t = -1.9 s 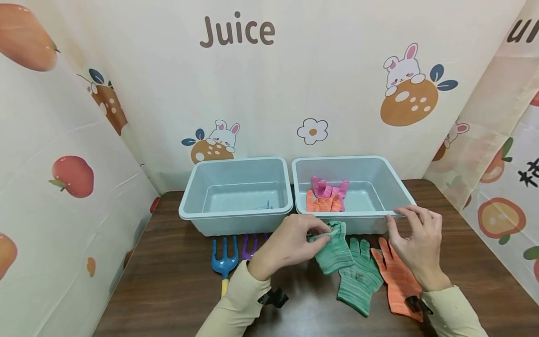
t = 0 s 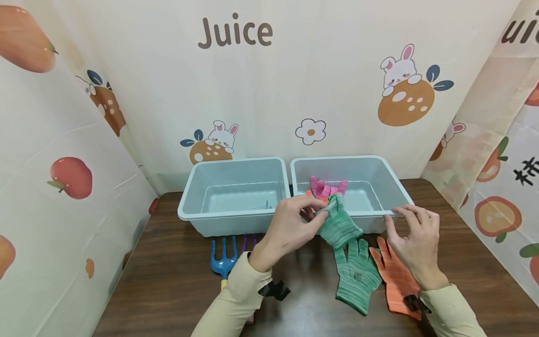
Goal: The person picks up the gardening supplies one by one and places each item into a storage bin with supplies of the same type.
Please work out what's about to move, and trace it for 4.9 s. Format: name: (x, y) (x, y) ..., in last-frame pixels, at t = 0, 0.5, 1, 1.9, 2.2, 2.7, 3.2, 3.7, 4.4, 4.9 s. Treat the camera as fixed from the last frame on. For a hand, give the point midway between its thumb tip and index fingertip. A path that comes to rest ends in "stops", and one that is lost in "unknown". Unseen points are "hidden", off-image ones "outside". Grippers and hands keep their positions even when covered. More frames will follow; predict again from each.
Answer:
green knit glove: (338, 225) (334, 216) (334, 214) (335, 204) (337, 200) (338, 195) (333, 190) stops
left hand: (328, 214) (325, 207) (323, 206) (322, 196) (325, 193) (324, 187) (325, 182) (326, 182) (328, 186) (327, 189)

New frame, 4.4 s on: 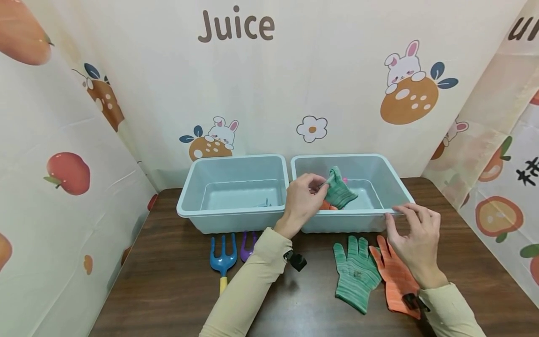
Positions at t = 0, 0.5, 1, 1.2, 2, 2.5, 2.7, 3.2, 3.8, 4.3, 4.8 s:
green knit glove: (339, 191) (338, 192) (324, 197) stops
left hand: (329, 185) (328, 188) (329, 188) (330, 190) (331, 197) (338, 206) (339, 210) (348, 226) (349, 241) (351, 251) (357, 265)

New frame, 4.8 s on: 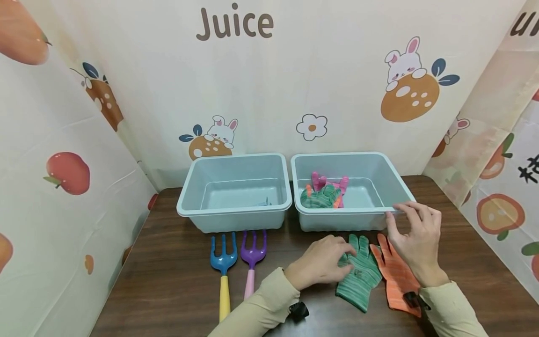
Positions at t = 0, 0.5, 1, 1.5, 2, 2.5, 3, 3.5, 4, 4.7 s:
left hand: (357, 264) (358, 269) (359, 272) (360, 276) (359, 279) (358, 276) (357, 280) (356, 281) (355, 281) (351, 279)

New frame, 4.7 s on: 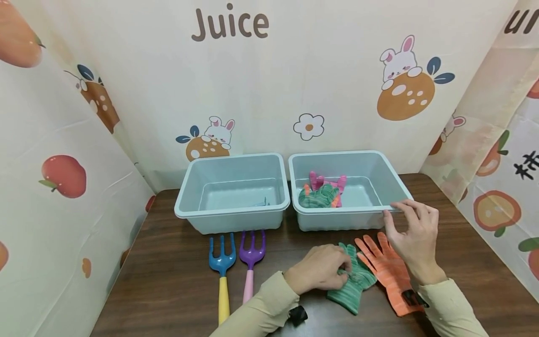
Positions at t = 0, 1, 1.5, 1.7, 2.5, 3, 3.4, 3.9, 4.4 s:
green knit glove: (353, 278) (353, 279) (352, 274) (352, 271) (350, 264) (354, 260) (356, 255) (356, 250) (357, 244)
left hand: (350, 277) (353, 270) (358, 267) (358, 265) (357, 258) (360, 253) (362, 249) (362, 243) (363, 238)

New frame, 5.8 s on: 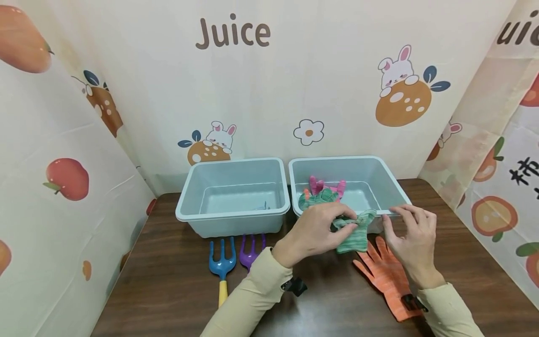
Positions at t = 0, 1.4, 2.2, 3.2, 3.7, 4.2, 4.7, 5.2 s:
green knit glove: (354, 230) (336, 200) (331, 193) (326, 201) stops
left hand: (357, 225) (340, 196) (326, 190) (330, 198) (333, 203) (333, 207) (337, 211) (343, 219)

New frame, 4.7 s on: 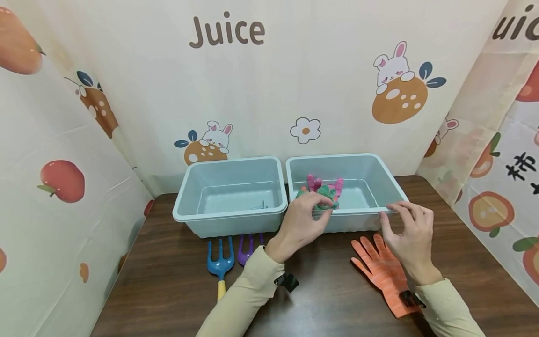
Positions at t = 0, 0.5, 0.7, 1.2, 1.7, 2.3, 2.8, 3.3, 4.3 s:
left hand: (334, 209) (340, 218) (344, 221) (350, 232) (355, 242) (363, 253) (367, 259) (375, 266) (375, 274)

